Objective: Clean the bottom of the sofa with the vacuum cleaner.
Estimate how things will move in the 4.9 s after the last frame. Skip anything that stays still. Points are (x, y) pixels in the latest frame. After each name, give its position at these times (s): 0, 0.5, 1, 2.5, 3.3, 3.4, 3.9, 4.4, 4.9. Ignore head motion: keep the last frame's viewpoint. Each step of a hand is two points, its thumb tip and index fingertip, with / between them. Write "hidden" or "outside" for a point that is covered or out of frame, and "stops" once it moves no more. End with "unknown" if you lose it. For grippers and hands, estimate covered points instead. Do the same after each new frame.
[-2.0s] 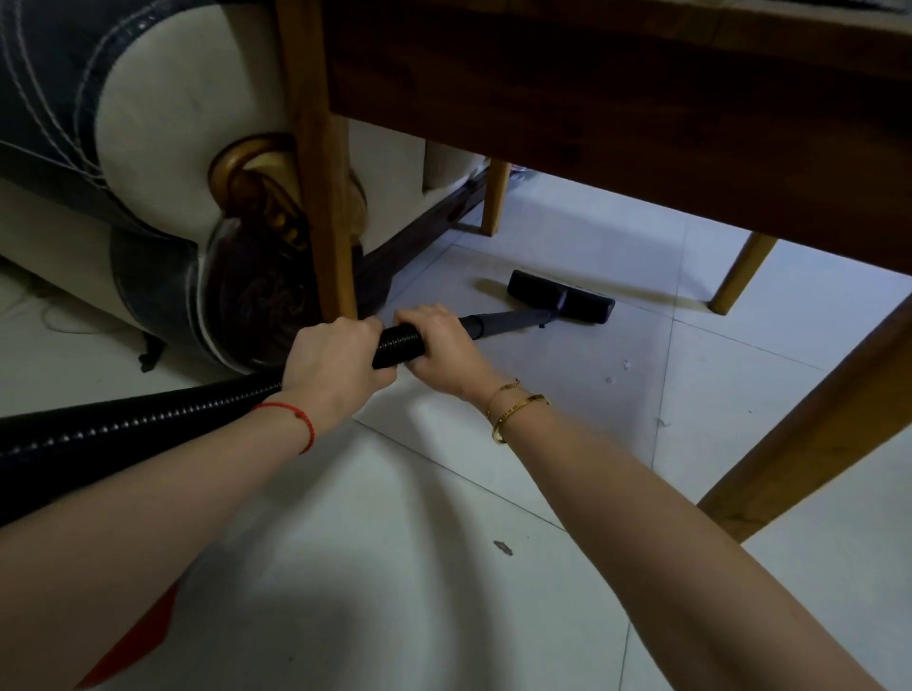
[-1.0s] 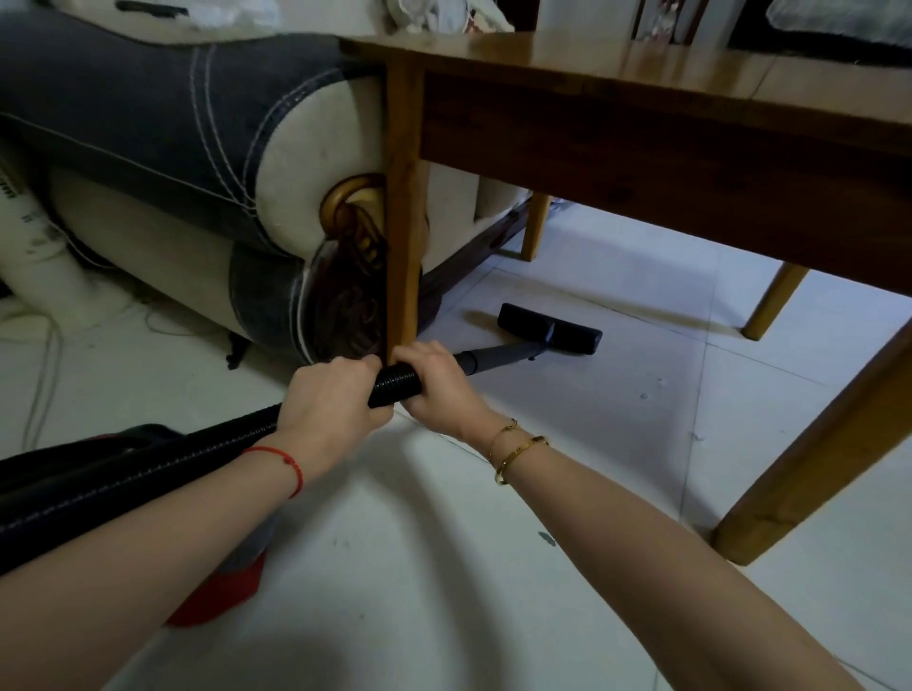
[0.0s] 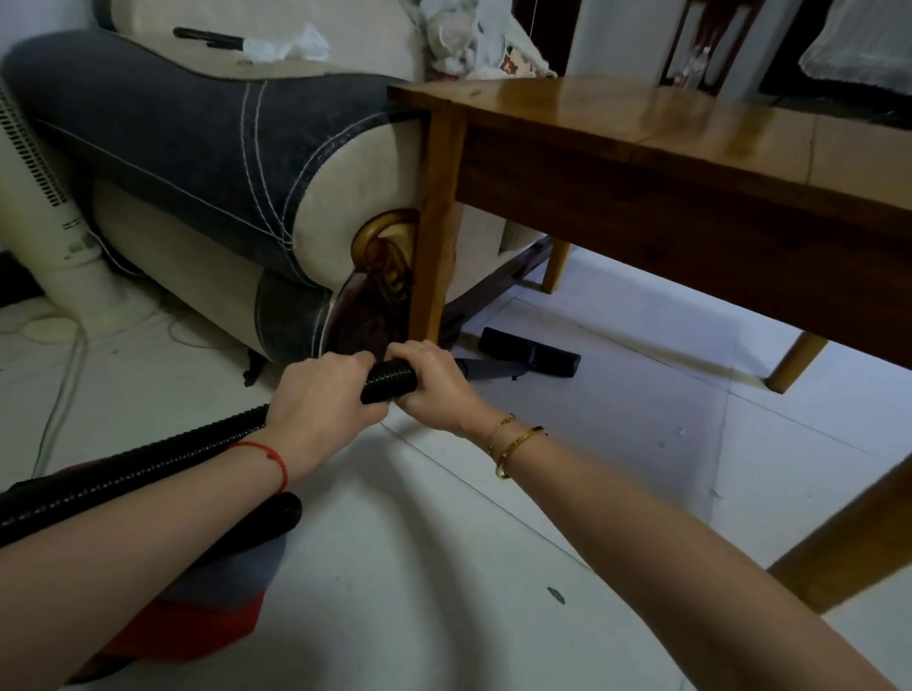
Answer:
black vacuum hose and wand with floor nozzle: (460, 369) (492, 326) (493, 315) (410, 430) (568, 372) (574, 367) (583, 369) (552, 406) (527, 442)
left hand: (385, 387)/(370, 375) (437, 351)/(424, 339) (442, 335)/(430, 325) (306, 454)/(297, 437) (500, 380)/(486, 372) (508, 375)/(495, 369) (517, 378)/(505, 370) (471, 411)/(461, 399) (425, 442)/(421, 420)
right hand: (391, 385)/(393, 380) (445, 349)/(442, 341) (449, 338)/(447, 330) (335, 444)/(330, 436) (508, 381)/(506, 369) (515, 378)/(515, 366) (524, 380)/(522, 370) (483, 410)/(483, 399) (447, 439)/(446, 426)

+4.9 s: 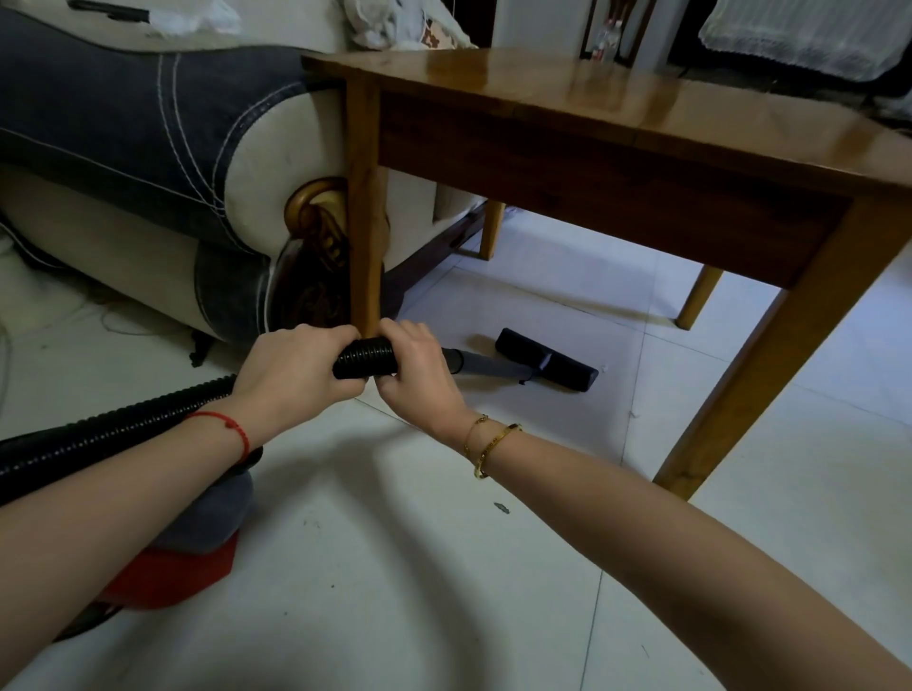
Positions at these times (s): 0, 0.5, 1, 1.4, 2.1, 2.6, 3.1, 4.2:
black vacuum hose and wand with floor nozzle: (452, 360) (499, 348) (531, 328) (529, 334) (458, 363) (441, 363) (488, 341) (515, 327)
left hand: (364, 367)/(359, 350) (427, 361)/(417, 350) (475, 347)/(463, 340) (470, 351)/(458, 345) (372, 375)/(364, 365) (351, 377)/(341, 366) (419, 359)/(407, 352) (453, 339)/(440, 333)
right hand: (385, 367)/(382, 352) (441, 360)/(439, 350) (485, 348)/(480, 338) (483, 355)/(476, 343) (390, 373)/(384, 360) (373, 372)/(365, 360) (433, 358)/(428, 349) (464, 341)/(461, 330)

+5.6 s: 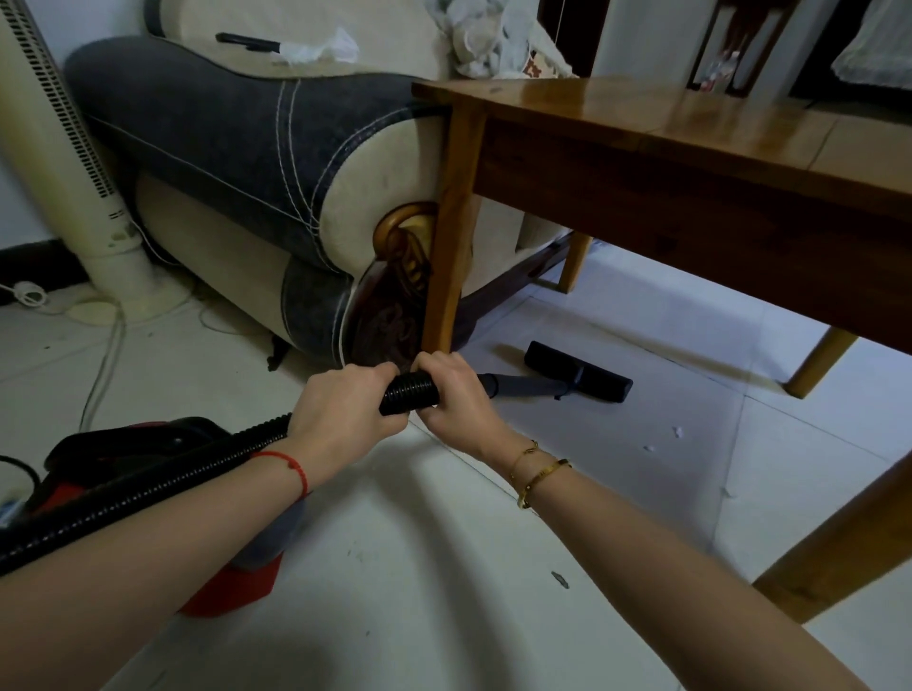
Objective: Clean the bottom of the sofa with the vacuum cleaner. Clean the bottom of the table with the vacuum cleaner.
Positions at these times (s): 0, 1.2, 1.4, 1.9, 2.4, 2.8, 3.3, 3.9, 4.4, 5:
black vacuum hose and wand with floor nozzle: (486, 385) (504, 343) (498, 353) (478, 364) (408, 344) (332, 357) (392, 268) (458, 247) (613, 472) hidden
left hand: (407, 398)/(393, 385) (446, 363)/(432, 355) (435, 376)/(423, 366) (405, 394)/(391, 382) (377, 349)/(344, 340) (256, 356)/(207, 323) (339, 270)/(307, 266) (444, 223)/(418, 211) unknown
right hand: (417, 396)/(415, 386) (451, 361)/(448, 355) (444, 374)/(437, 365) (421, 400)/(412, 386) (380, 391)/(395, 337) (336, 420)/(336, 376) (398, 334)/(368, 297) (463, 303)/(448, 285) (615, 603)/(565, 487) unknown

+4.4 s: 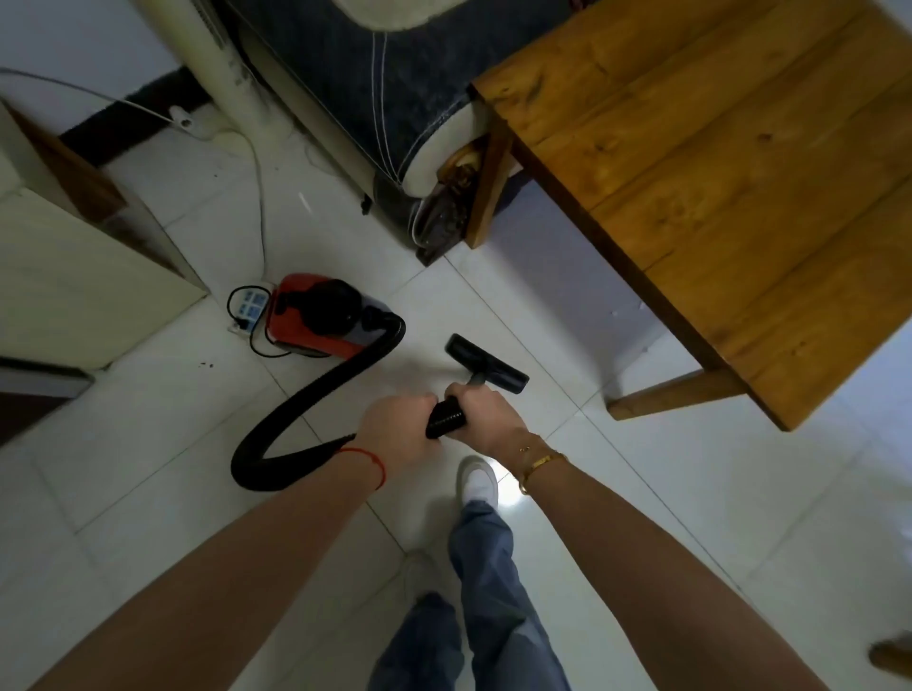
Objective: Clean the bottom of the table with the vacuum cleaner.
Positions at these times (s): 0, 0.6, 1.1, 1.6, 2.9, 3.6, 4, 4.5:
black vacuum hose and wand with floor nozzle: (450, 413) (515, 470) (584, 408) (580, 435) (817, 671) outside outside outside
red and grey vacuum canister: (322, 316) (322, 316) (322, 316) (322, 316) (587, 521) (747, 538) (730, 484) (729, 417)
left hand: (432, 429)/(428, 418) (497, 488)/(497, 467) (572, 423)/(567, 410) (571, 453)/(562, 438) outside outside outside outside
right hand: (447, 426)/(453, 405) (505, 480)/(513, 460) (576, 422)/(578, 396) (572, 448)/(572, 427) (791, 672)/(787, 646) outside/(900, 575) (902, 525)/(890, 509) (904, 439)/(893, 420)

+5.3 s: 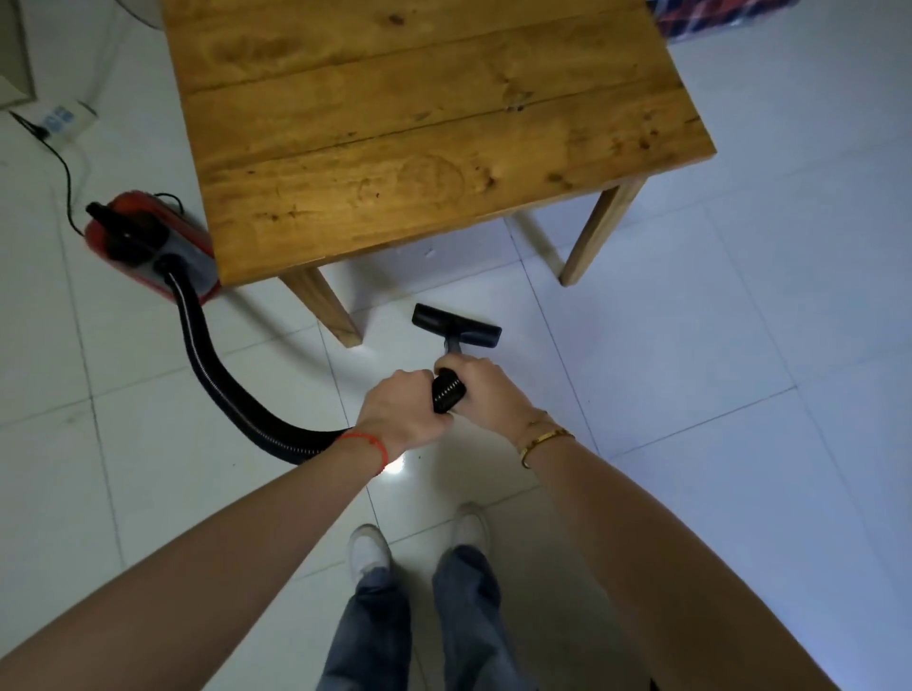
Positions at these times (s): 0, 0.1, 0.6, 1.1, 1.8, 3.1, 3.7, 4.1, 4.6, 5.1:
black vacuum hose and wand with floor nozzle: (449, 386) (437, 402) (414, 413) (422, 355) (414, 355) (359, 391) (412, 324) (449, 280) (421, 307) (375, 333)
red and grey vacuum canister: (154, 245) (155, 262) (170, 260) stops
left hand: (439, 413)/(431, 405) (428, 431)/(422, 426) (408, 441)/(396, 433) (416, 376)/(405, 370) (410, 377)/(399, 371) (347, 411)/(342, 405) (399, 341)/(397, 333) (435, 296)/(433, 290) (409, 323)/(405, 317) (365, 351)/(361, 343)
right hand: (449, 395)/(444, 384) (438, 411)/(433, 398) (413, 417)/(411, 403) (419, 362)/(417, 348) (414, 361)/(413, 350) (356, 390)/(367, 375) (412, 322)/(420, 308) (449, 283)/(451, 264) (420, 309)/(423, 293) (373, 332)/(379, 317)

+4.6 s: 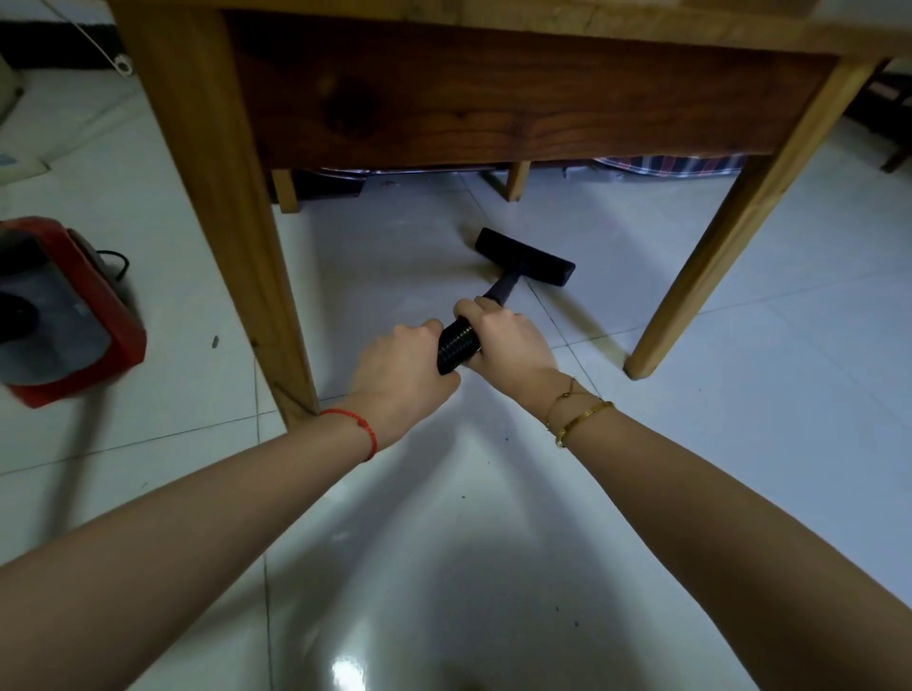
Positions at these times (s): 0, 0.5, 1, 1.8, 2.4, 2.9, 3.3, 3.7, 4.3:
black vacuum hose and wand with floor nozzle: (463, 338) (372, 370) (441, 301) (466, 277) (384, 387) (350, 408) (435, 354) (496, 324) (418, 364)
left hand: (440, 362)/(434, 350) (348, 400)/(341, 383) (421, 319)/(415, 306) (447, 292)/(441, 281) (353, 415)/(348, 398) (317, 443)/(301, 423) (392, 372)/(394, 357) (461, 337)/(464, 324) (383, 387)/(379, 372)
right hand: (457, 348)/(463, 320) (368, 376)/(384, 346) (442, 310)/(444, 281) (461, 282)/(469, 267) (376, 391)/(379, 380) (338, 414)/(341, 407) (423, 360)/(429, 353) (486, 334)/(488, 327) (404, 367)/(414, 362)

